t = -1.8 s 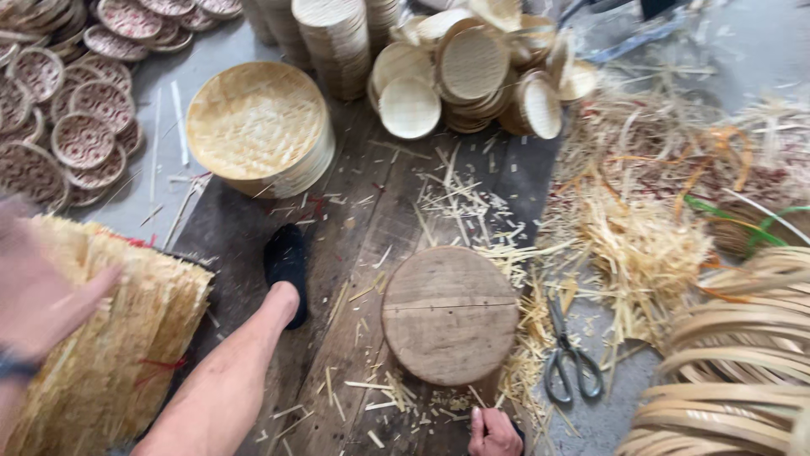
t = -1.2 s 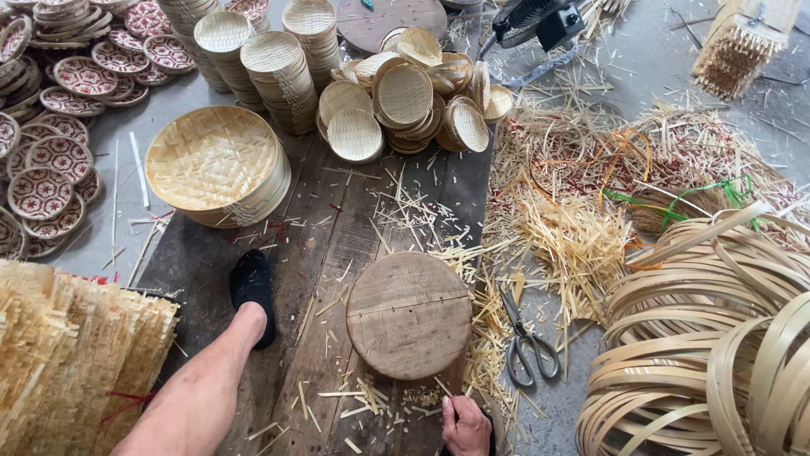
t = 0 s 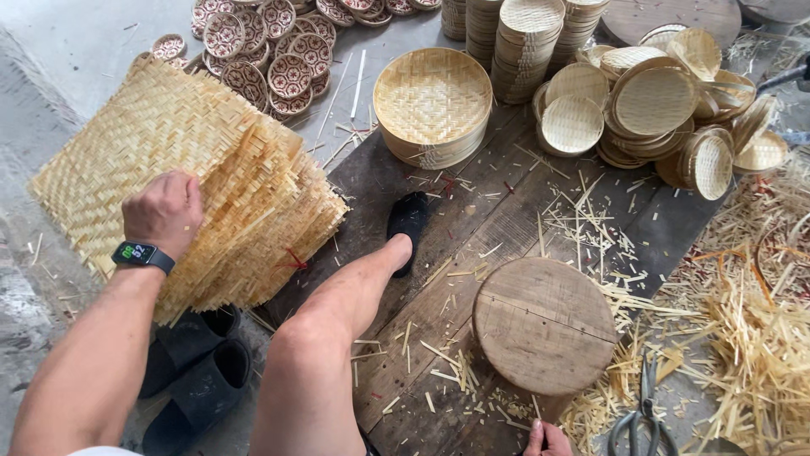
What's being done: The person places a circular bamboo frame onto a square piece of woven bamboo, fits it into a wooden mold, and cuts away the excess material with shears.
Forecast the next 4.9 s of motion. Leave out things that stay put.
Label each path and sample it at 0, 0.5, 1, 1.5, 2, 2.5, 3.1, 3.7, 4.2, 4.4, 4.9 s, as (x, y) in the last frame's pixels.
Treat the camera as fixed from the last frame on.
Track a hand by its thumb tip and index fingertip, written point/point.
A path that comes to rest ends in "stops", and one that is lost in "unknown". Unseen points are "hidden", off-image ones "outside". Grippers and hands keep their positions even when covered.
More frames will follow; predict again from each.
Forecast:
square woven bamboo sheet: (142, 158) (178, 157) (232, 172) (547, 333) (531, 326) (565, 329) (556, 317) (551, 320) (551, 320) (547, 323) (536, 323)
left hand: (193, 179)/(186, 186) (231, 201)/(226, 201) (141, 80)/(140, 67) (523, 414)/(529, 405) (476, 289)/(467, 280) (504, 311)/(498, 310) (501, 286)/(493, 272) (493, 292)/(485, 287) (493, 291)/(505, 254) (515, 362)/(546, 321) (510, 366)/(537, 320)
right hand: (537, 410)/(539, 409) (535, 410)/(537, 411) (534, 411)/(538, 413) (611, 406)/(599, 394) (589, 391)/(600, 393) (522, 355)/(547, 329) (526, 355)/(549, 328) (524, 358)/(547, 331) (536, 356)/(572, 329) (555, 351)/(589, 330) (597, 321)/(620, 305)

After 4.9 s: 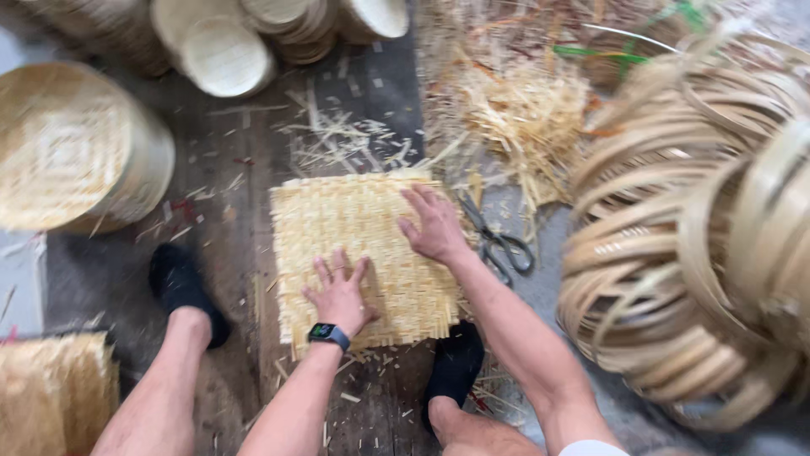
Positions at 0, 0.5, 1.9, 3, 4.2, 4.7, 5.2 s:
square woven bamboo sheet: (367, 260) (350, 242) (370, 261) stops
circular bamboo hoop: hidden outside (787, 272) (389, 217) (378, 253) stops
left hand: (376, 316)/(365, 257) (367, 301)/(357, 243) (370, 241)/(399, 224) (284, 226)/(301, 235) (313, 265)/(305, 249) (315, 267)/(306, 257) (320, 263)/(311, 256)
right hand: (399, 220)/(405, 188) (800, 287)/outside (655, 354)/(665, 355) (511, 186)/(479, 200) (444, 246)/(453, 242) stops

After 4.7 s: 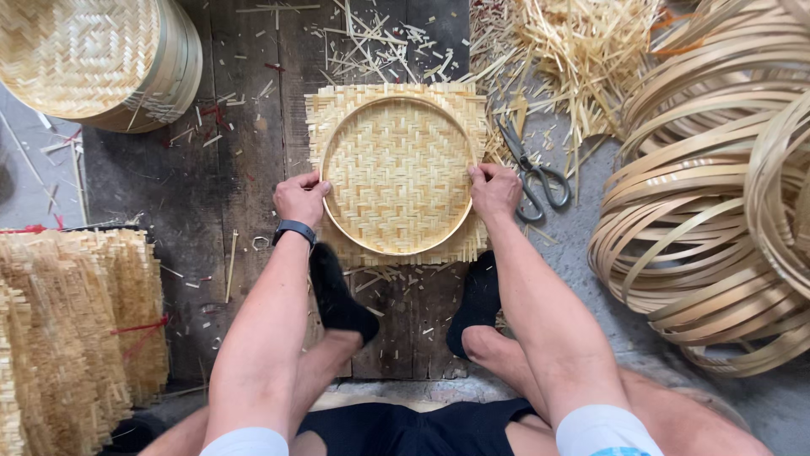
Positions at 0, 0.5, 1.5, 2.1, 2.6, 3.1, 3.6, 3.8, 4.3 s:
square woven bamboo sheet: (397, 175) (397, 175) (396, 153) (389, 156) (390, 168) (389, 165) (385, 161) (387, 169) (392, 176)
left hand: (326, 185)/(316, 174) (331, 180)/(322, 173) (403, 91)/(398, 97) (398, 85)/(387, 100) (397, 84)/(388, 96) (405, 83)/(388, 107) (348, 60)/(347, 58) (325, 123)/(333, 148) (334, 123)/(341, 146)
right hand: (471, 169)/(479, 168) (472, 169)/(481, 169) (357, 242)/(367, 196) (410, 94)/(406, 92) (445, 107)/(441, 144) (439, 99)/(439, 131) (365, 72)/(367, 87) (333, 102)/(356, 110) (350, 96)/(366, 94)

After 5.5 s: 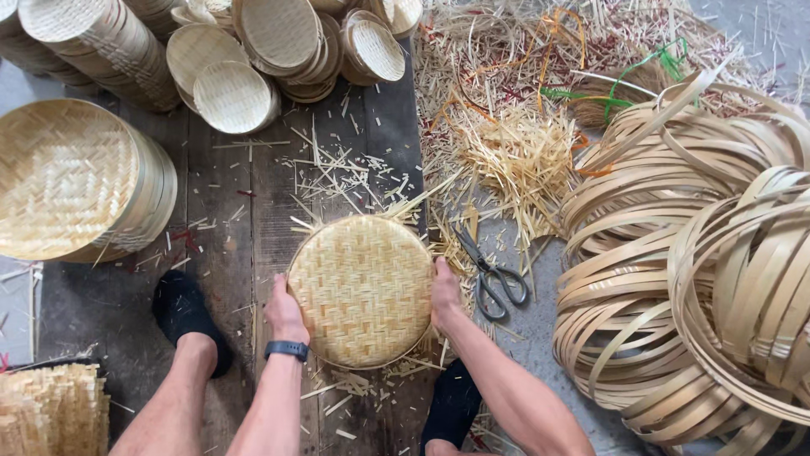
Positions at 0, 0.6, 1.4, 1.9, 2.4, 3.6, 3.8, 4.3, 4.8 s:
square woven bamboo sheet: (362, 291) (384, 311) (372, 297) stops
circular bamboo hoop: (362, 293) (384, 313) (372, 300) stops
round wooden mold: hidden (383, 312) (371, 298) (369, 300) (370, 301) stops
metal shears: (486, 269) (486, 269) (480, 307) (465, 298) (461, 286) (453, 276) (464, 281) (459, 277) (458, 276)
left hand: (278, 277)/(294, 278) (314, 285)/(290, 285) (417, 302)/(387, 262) (412, 316)/(396, 267) (403, 331)/(409, 280) (419, 328)/(390, 284) (418, 336)/(396, 287) (407, 349)/(397, 293) (394, 361)/(400, 302)
right hand: (442, 259)/(416, 266) (465, 292)/(469, 285) (472, 320)/(491, 308) (466, 307)/(484, 304) (459, 293)/(479, 287) (472, 285)/(472, 288) (486, 290)/(484, 285) (482, 285)/(481, 283) (470, 286)/(482, 282)

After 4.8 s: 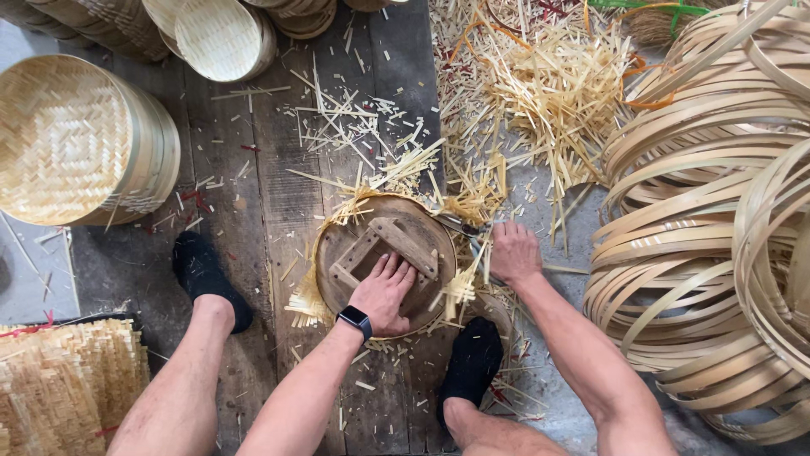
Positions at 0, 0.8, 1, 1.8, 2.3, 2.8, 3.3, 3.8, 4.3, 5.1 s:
square woven bamboo sheet: (383, 263) (375, 268) (374, 265) (373, 264) (372, 263) (368, 266) (370, 265) (372, 266) (374, 270) (370, 272)
circular bamboo hoop: (383, 263) (375, 268) (374, 265) (373, 264) (372, 263) (368, 266) (370, 265) (372, 266) (374, 270) (370, 272)
round wooden mold: (385, 263) (376, 268) (375, 265) (374, 264) (373, 264) (368, 268) (370, 265) (372, 266) (374, 270) (370, 272)
metal shears: (473, 233) (452, 227) (465, 235) (445, 222) (439, 218) (436, 224) (434, 222) (442, 226) (442, 224) (458, 231)
left hand: (406, 323)/(410, 263) (426, 260)/(367, 231) (421, 273)/(375, 228) (417, 286)/(386, 232) (403, 302)/(397, 241) (419, 263)/(365, 241) (419, 281)/(377, 239) (413, 299)/(387, 244) (399, 317)/(395, 256) (362, 324)/(397, 277)
right hand: (487, 242)/(501, 238) (477, 235)/(479, 229) (494, 243)/(492, 246) (461, 232)/(474, 220) (445, 228)/(473, 214) (454, 245)/(472, 226) (457, 239)/(473, 226) (455, 238)/(477, 238) (468, 235)/(477, 226) (477, 243)/(483, 239)

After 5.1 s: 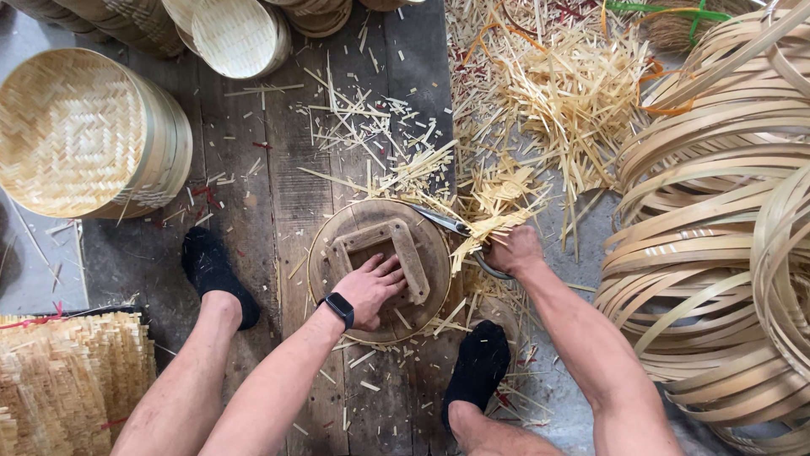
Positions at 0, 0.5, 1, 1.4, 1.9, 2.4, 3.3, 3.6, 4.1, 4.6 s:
square woven bamboo sheet: (380, 270) (381, 270) (376, 269) (373, 274) (379, 269) (382, 278) (400, 255) (394, 256) (404, 240) (320, 221)
circular bamboo hoop: (380, 270) (381, 270) (376, 269) (373, 274) (379, 269) (382, 278) (400, 255) (394, 256) (405, 243) (320, 221)
round wooden mold: (380, 270) (381, 270) (376, 269) (374, 275) (379, 269) (382, 278) (400, 255) (394, 256) (417, 266) (478, 293)
metal shears: (470, 232) (467, 211) (535, 222) stops
left hand: (370, 322)/(408, 275) (377, 319)/(408, 276) (410, 195)/(403, 190) (426, 218)/(415, 213) (350, 214)/(343, 210) (337, 235)/(329, 232) (374, 315)/(370, 316) (365, 308)/(353, 305) (371, 315)/(353, 271) (233, 238)/(244, 225)
right hand: (487, 244)/(493, 240) (477, 224)/(495, 229) (482, 258)/(492, 254) (440, 268)/(445, 271) (442, 284)/(451, 281) (444, 292)/(453, 288) (465, 273)/(471, 271) (460, 272)/(472, 262) (450, 246)/(417, 236) (529, 275)/(491, 255)

